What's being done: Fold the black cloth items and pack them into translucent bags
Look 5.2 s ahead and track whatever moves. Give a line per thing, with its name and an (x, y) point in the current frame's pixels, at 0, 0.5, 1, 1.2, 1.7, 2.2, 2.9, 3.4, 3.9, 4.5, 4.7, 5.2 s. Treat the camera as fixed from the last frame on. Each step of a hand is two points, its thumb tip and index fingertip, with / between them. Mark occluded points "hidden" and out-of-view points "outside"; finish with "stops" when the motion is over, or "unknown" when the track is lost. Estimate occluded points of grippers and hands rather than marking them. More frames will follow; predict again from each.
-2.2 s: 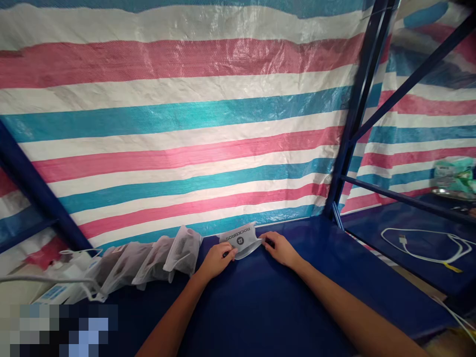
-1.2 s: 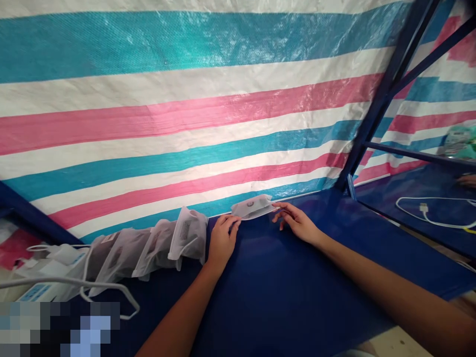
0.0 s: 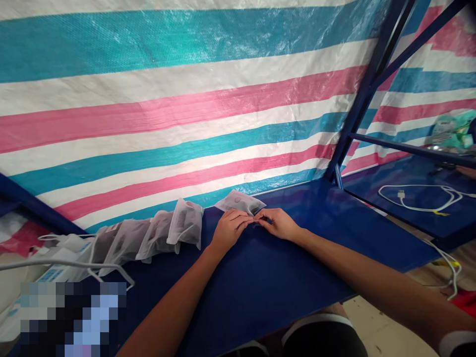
translucent zip bag: (240, 203) (238, 203) (248, 198) (249, 197) (250, 202) (249, 196) (258, 208) (256, 211) (243, 217) (253, 241) stops
black cloth item with orange logo: hidden hidden hidden hidden (250, 202) (249, 196) (260, 207) (268, 211) (288, 215) (270, 203) (262, 211) (262, 213)
left hand: (250, 221)/(254, 220) (249, 220)/(253, 219) (231, 209)/(232, 209) (228, 207)/(230, 207) (231, 208)/(233, 206) (241, 211)/(226, 195) (241, 212)/(246, 217) (241, 213)/(244, 215) (227, 219)/(224, 208) (253, 234)/(257, 230) (262, 237)/(261, 220) (266, 239)/(260, 218)
right hand: (257, 221)/(254, 223) (257, 221)/(253, 223) (273, 196)/(274, 200) (273, 195)/(275, 198) (265, 211)/(258, 207) (266, 201)/(264, 191) (259, 213)/(254, 210) (271, 213)/(272, 217) (291, 212)/(283, 215) (273, 205)/(265, 203) (265, 217)/(256, 206) (266, 217)/(256, 208)

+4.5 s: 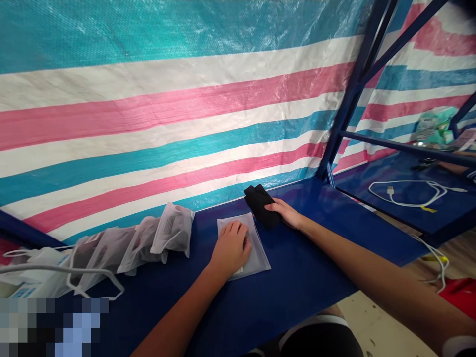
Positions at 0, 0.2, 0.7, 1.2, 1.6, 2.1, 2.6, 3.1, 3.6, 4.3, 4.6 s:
black cloth item with orange logo: (262, 205) (254, 215) (254, 216) (255, 217) (256, 215) stops
left hand: (246, 238)/(250, 234) (255, 241)/(254, 223) (259, 243)/(253, 221) (261, 244)/(251, 220) (260, 244)/(253, 223) (259, 240)/(249, 219) (260, 241)/(250, 220) (263, 249)/(263, 240) (264, 254)/(261, 234) (270, 259)/(263, 234) (273, 261)/(267, 240)
right hand: (265, 208)/(258, 206) (257, 220)/(248, 209) (258, 220)/(248, 212) (257, 220)/(249, 213) (259, 216)/(251, 214) stops

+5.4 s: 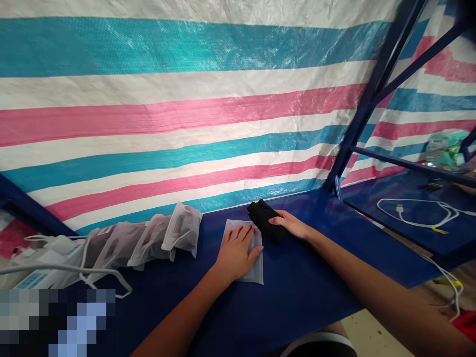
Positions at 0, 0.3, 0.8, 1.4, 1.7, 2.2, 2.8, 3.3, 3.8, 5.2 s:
translucent zip bag: (242, 251) (216, 247) (209, 245) (209, 245) (209, 245) (209, 245) (209, 245) (209, 245) (209, 245) (209, 249)
black cloth item with orange logo: (266, 219) (267, 212) (258, 215) (255, 221) (255, 221) (272, 216) (272, 218) (279, 216) (275, 278) (275, 278)
left hand: (262, 247)/(258, 229) (239, 235)/(229, 228) (245, 223)/(233, 207) (244, 233)/(250, 224) (245, 233)/(251, 225) (245, 233)/(250, 225) (249, 217)/(246, 208) (252, 211)/(252, 209) (270, 238)/(271, 238) (234, 235)/(223, 222)
right hand: (270, 222)/(263, 221) (269, 213)/(263, 208) (268, 214)/(263, 206) (259, 238)/(254, 212) (262, 242)/(251, 222) (308, 186)/(305, 191) (287, 199)/(285, 189) (299, 191)/(296, 190) (337, 191)/(321, 198) (296, 212)/(289, 215)

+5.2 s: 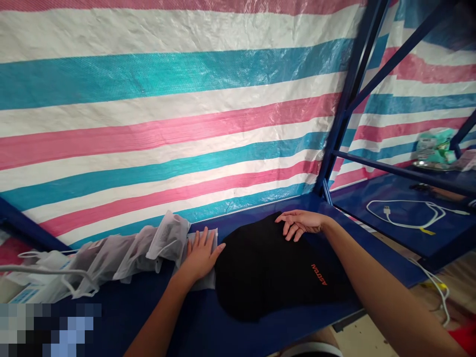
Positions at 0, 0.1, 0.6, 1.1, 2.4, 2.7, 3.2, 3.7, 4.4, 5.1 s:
translucent zip bag: (198, 260) (196, 269) (165, 316) (155, 311) stops
translucent zip bag: (170, 237) (170, 237) (170, 237) (170, 238) (233, 213) (235, 212) (239, 213) (236, 212) stops
left hand: (222, 245)/(213, 232) (226, 251)/(216, 236) (205, 301)/(193, 274) (166, 240)/(153, 229) (221, 224)/(226, 220) (221, 223)/(225, 216) (235, 232)/(238, 222) (231, 225)/(233, 222) (232, 229)/(237, 227) (233, 230)/(237, 227)
right hand: (282, 219)/(277, 222) (282, 220)/(277, 222) (274, 228)/(267, 231) (268, 223)/(261, 230) (249, 223)/(242, 215) (256, 213)/(251, 211) (240, 236)/(234, 233) (249, 220)/(246, 224) stops

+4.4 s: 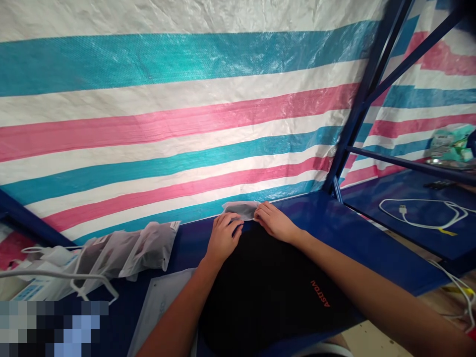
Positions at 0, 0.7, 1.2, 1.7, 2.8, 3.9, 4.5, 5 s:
translucent zip bag: (241, 209) (241, 209) (240, 208) (241, 211) (256, 217) (263, 208) (243, 228) (221, 216)
black cloth item: hidden hidden (243, 214) (242, 211) (256, 217) (274, 206) (264, 202) (256, 220)
left hand: (240, 226)/(245, 224) (241, 226)/(246, 223) (230, 218)/(237, 215) (230, 222)/(236, 204) (240, 223)/(244, 227) (222, 212)/(229, 215) (218, 211)/(225, 219) (198, 209)/(204, 218)
right hand: (258, 219)/(255, 223) (258, 219)/(255, 223) (264, 211)/(261, 214) (257, 224)/(245, 218) (255, 219)/(250, 213) (274, 199)/(271, 203) (268, 201)/(266, 201) (273, 224)/(254, 214)

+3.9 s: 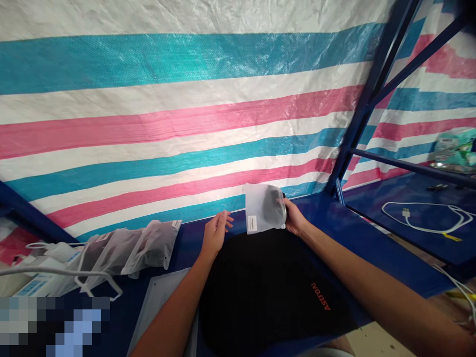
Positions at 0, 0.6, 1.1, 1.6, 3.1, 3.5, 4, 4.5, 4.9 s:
translucent zip bag: (264, 208) (244, 228) (222, 216) hidden (232, 217) (235, 213) (233, 215) (237, 219) (218, 214)
black cloth item: (276, 206) (267, 202) (258, 220) (247, 232) (255, 229) (255, 229) (255, 229) (255, 229) (265, 217)
left hand: (224, 212)/(230, 215) (219, 210)/(226, 218) (199, 208)/(205, 217) unknown
right hand: (275, 199)/(272, 204) (270, 201)/(267, 201) (274, 225)/(255, 214) (265, 232)/(243, 220) (267, 230)/(246, 220) (267, 229)/(247, 217) (263, 235)/(241, 225) (265, 229)/(247, 221) (273, 221)/(258, 207)

